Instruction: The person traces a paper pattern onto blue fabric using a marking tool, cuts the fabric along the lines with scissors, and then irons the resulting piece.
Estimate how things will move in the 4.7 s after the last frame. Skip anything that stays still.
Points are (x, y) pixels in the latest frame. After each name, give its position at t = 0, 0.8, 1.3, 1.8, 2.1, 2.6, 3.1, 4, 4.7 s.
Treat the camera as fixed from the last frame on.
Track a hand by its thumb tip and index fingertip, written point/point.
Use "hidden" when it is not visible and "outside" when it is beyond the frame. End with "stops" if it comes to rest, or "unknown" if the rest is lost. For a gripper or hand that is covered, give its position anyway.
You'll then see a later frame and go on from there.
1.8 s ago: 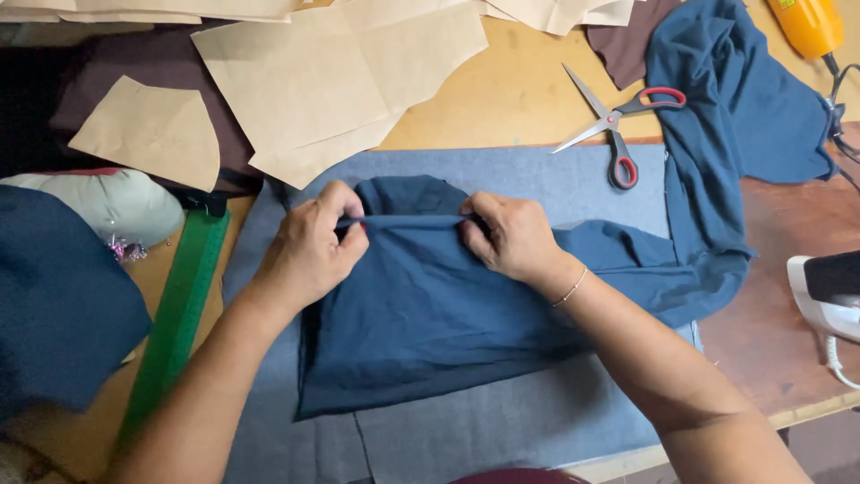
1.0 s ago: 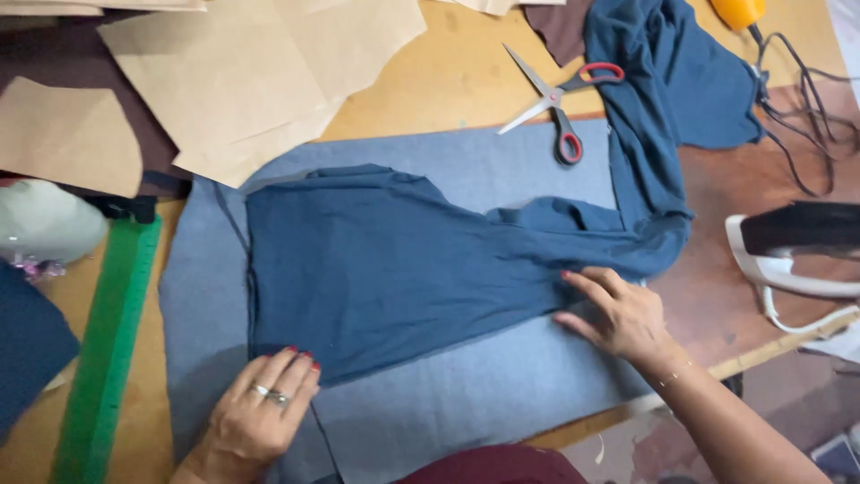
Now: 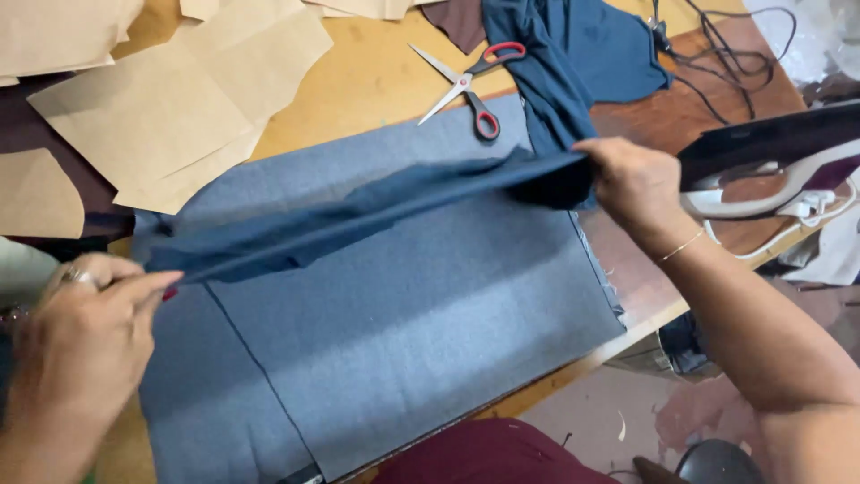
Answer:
dark blue fabric piece: (376, 212) (410, 262) (419, 286) (413, 296) (400, 298) (392, 297) (381, 289) (404, 285) (400, 270)
left hand: (149, 278)/(178, 272) (288, 368)/(294, 366) (301, 418)/(295, 397) (259, 252)/(242, 240) (259, 253)/(247, 251) (274, 252)/(282, 234) (240, 245)/(232, 250) (454, 312)/(455, 324) (451, 294)/(453, 288)
right hand: (596, 154)/(580, 144) (620, 224)/(609, 229) (610, 263)/(596, 247) (347, 231)/(336, 216) (326, 218)/(321, 213) (335, 223)/(328, 218) (295, 210)/(294, 193) (496, 210)/(509, 206) (572, 246)/(580, 255)

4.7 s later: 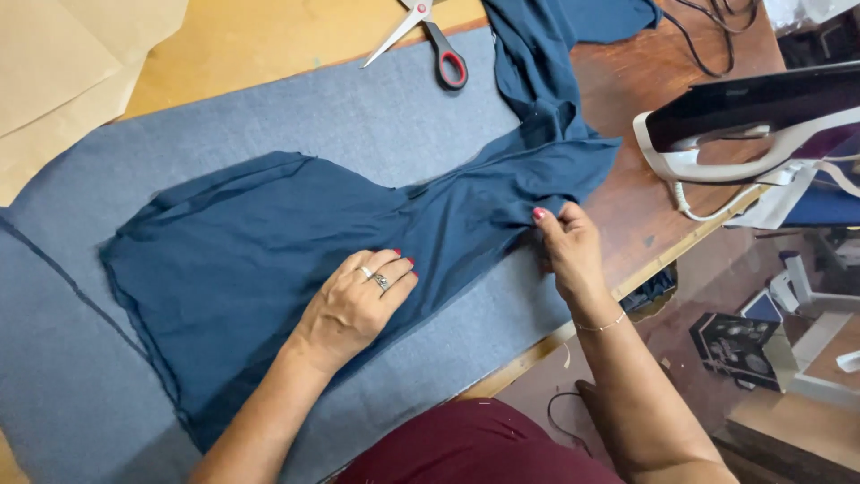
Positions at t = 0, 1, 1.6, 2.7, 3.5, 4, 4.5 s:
dark blue fabric piece: (349, 249) (344, 257) (363, 267) (356, 264) (352, 255) stops
purple and white clothes iron: (752, 130) (752, 130) (752, 130) (752, 130) (777, 110) (577, 319) (499, 288)
left hand: (413, 288)/(414, 279) (449, 308)/(440, 230) (320, 221)/(295, 185) (303, 312)/(277, 243) (519, 340)/(516, 285) (318, 416)/(324, 399) (243, 470)/(250, 459)
right hand: (544, 216)/(552, 226) (460, 209)/(462, 203) (470, 215)/(451, 200) (478, 174)/(470, 153) (759, 141)/(777, 135) (571, 286)/(597, 254) (477, 244)/(524, 230)

